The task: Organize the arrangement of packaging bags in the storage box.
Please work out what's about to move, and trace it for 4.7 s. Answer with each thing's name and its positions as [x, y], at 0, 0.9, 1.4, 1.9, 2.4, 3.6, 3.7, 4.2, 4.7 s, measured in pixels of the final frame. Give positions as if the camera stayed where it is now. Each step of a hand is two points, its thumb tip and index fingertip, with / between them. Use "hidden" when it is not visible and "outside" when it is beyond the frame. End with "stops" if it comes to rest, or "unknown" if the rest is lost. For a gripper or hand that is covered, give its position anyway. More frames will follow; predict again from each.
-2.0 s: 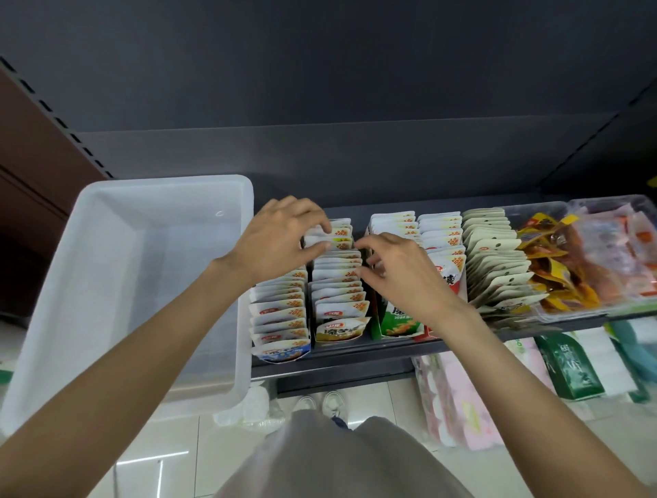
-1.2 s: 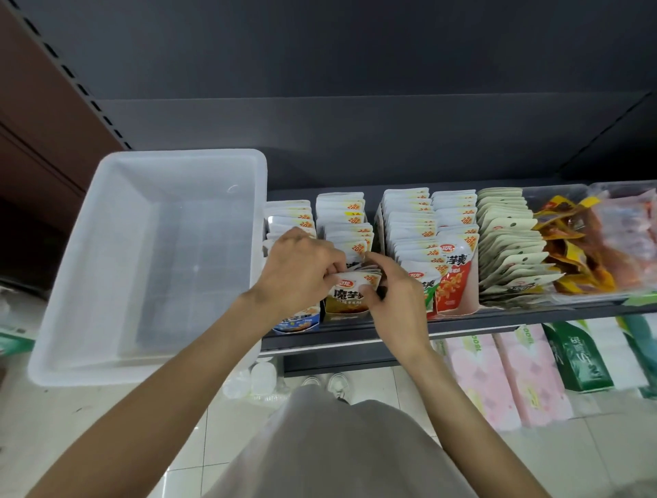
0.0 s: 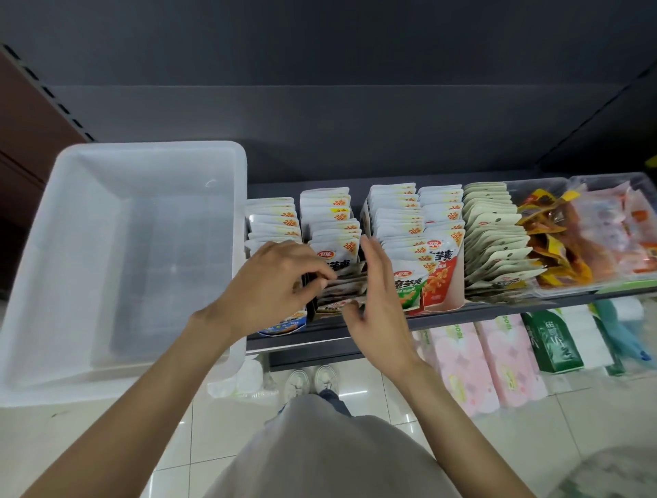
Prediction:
left hand: [326, 277]/[337, 272] [364, 229]/[326, 208] [331, 232]/[316, 207] [342, 234]/[323, 212] [331, 221]/[313, 197] [323, 211]/[305, 181] [321, 201]/[310, 165] [327, 202]/[337, 181] [339, 194]/[336, 198]
right hand: [348, 300]/[362, 237] [337, 269]/[359, 222] [342, 266]/[349, 218] [346, 240]/[348, 215] [339, 240]/[347, 195] [338, 227]/[352, 177] [349, 233]/[362, 178] [339, 303]/[330, 235] [353, 301]/[331, 244]

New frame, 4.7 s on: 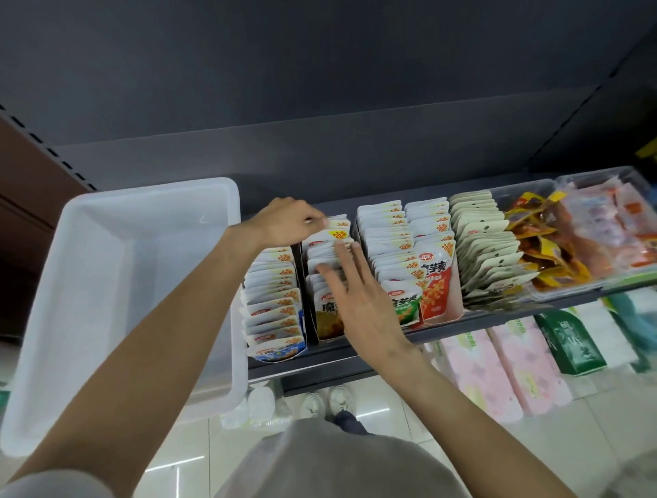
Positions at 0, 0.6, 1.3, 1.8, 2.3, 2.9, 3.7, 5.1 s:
box of yellow-and-white snack packets: [331, 275] [320, 272] [327, 270] [324, 270] [335, 270] [336, 263] [332, 263] [340, 257]
left hand: [327, 218]/[326, 221] [287, 213]/[287, 189] [331, 261]/[299, 239] [323, 267]/[297, 244] [336, 259]/[295, 235] [352, 231]/[291, 209] [335, 288]/[319, 265] [318, 231]/[294, 209]
right hand: [352, 321]/[324, 266] [317, 278]/[323, 238] [336, 278]/[342, 233] [332, 247]/[340, 224] [323, 228]/[315, 195] [320, 221]/[322, 217] [330, 246]/[328, 235] [338, 236]/[317, 193]

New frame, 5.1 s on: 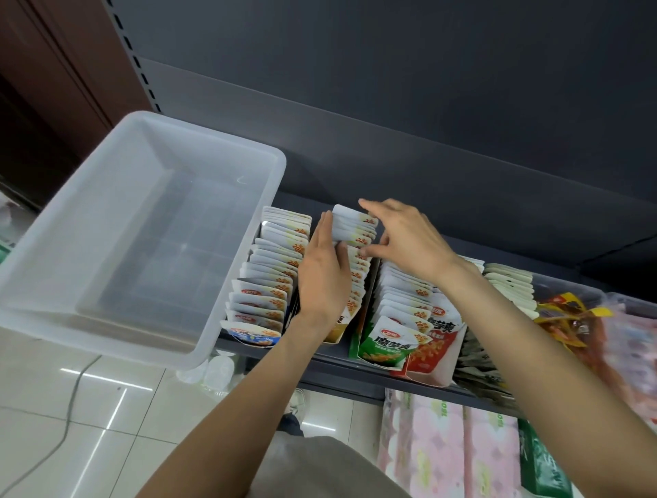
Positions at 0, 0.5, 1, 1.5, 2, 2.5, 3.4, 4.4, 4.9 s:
box of yellow-and-white snack packets: [351, 273] [352, 273] [356, 289] [357, 285] [355, 286] [354, 288] stops
left hand: [342, 238]/[329, 207] [337, 229]/[329, 202] [343, 238]/[331, 224] [350, 233]/[330, 208] [356, 282]/[336, 239] [358, 280]/[336, 239] [357, 233]/[341, 212] [356, 304]/[331, 256] [347, 274]/[337, 238]
right hand: [359, 252]/[357, 201] [354, 239]/[354, 224] [363, 240]/[357, 234] [366, 234]/[359, 219] [383, 262]/[381, 263] [393, 244]/[383, 219] [389, 235]/[380, 230] [361, 313]/[387, 279] [356, 293]/[387, 266]

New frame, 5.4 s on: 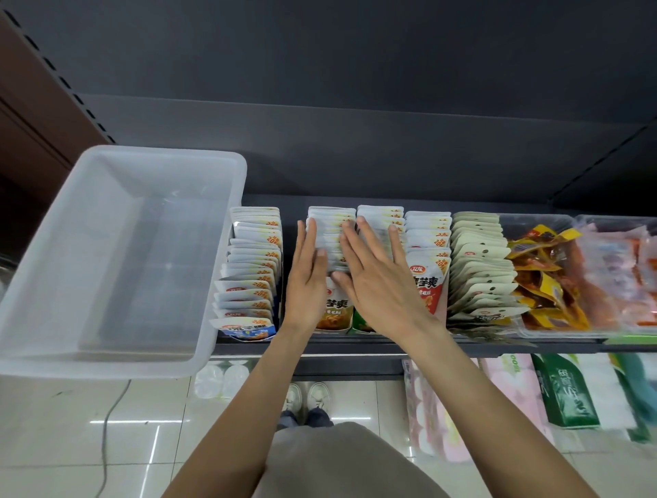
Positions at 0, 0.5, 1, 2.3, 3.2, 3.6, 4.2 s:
left hand: [323, 246]/[314, 216] [318, 245]/[304, 220] [310, 233]/[309, 200] [252, 231]/[253, 229] [242, 219]/[239, 208] [248, 230]/[249, 221] [244, 219]/[240, 213]
right hand: [334, 265]/[347, 235] [339, 286]/[350, 260] [347, 261]/[340, 239] [272, 208]/[266, 208] [275, 207]/[271, 208] [265, 243]/[260, 228] [289, 259]/[272, 241]

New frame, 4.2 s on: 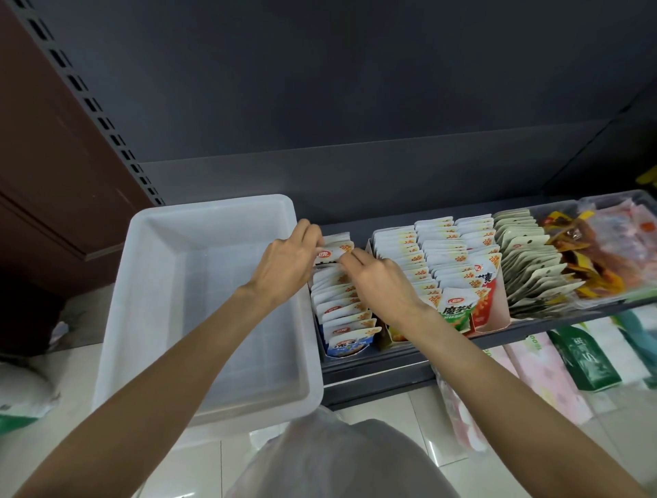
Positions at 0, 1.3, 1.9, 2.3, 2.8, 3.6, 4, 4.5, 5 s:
box of blue-and-white snack packets: [340, 296] [336, 291] [338, 285] [335, 281] [340, 289] [339, 291] [337, 294] [343, 296] [343, 298]
left hand: [315, 253]/[313, 248] [330, 284]/[320, 264] [317, 270]/[320, 251] [342, 286]/[325, 259] [328, 279]/[313, 256] [329, 259]/[314, 241] [331, 278]/[319, 253] [333, 264]/[313, 241] [341, 266]/[316, 241]
right hand: [365, 282]/[349, 268] [347, 313]/[343, 278] [350, 325]/[358, 270] [338, 323]/[355, 271] [348, 291]/[370, 256] [335, 267]/[347, 236] [342, 287]/[344, 256] [352, 247]/[334, 229] [328, 230]/[323, 231]

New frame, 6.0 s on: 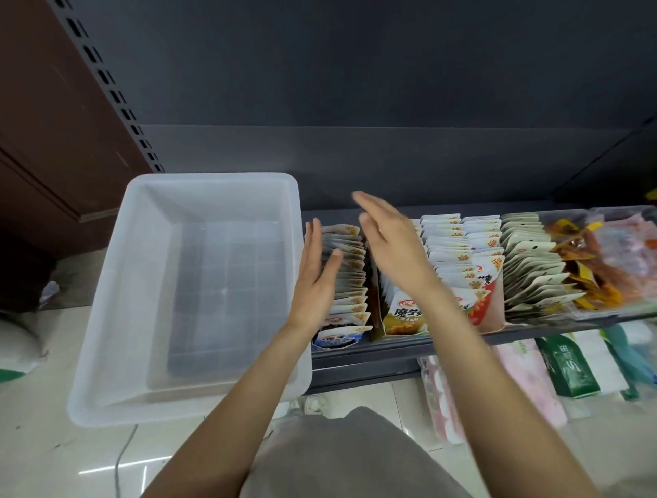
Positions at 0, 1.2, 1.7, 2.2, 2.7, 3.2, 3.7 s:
left hand: [339, 247]/[317, 217] [334, 262]/[317, 236] [331, 259]/[315, 236] [339, 252]/[319, 220] [364, 264]/[349, 217] [346, 272]/[325, 243] [359, 261]/[334, 239]
right hand: [362, 215]/[353, 193] [342, 273]/[359, 238] [339, 245]/[353, 216] [363, 252]/[373, 221] [344, 315]/[370, 270] [349, 308]/[372, 286] [356, 304]/[377, 276]

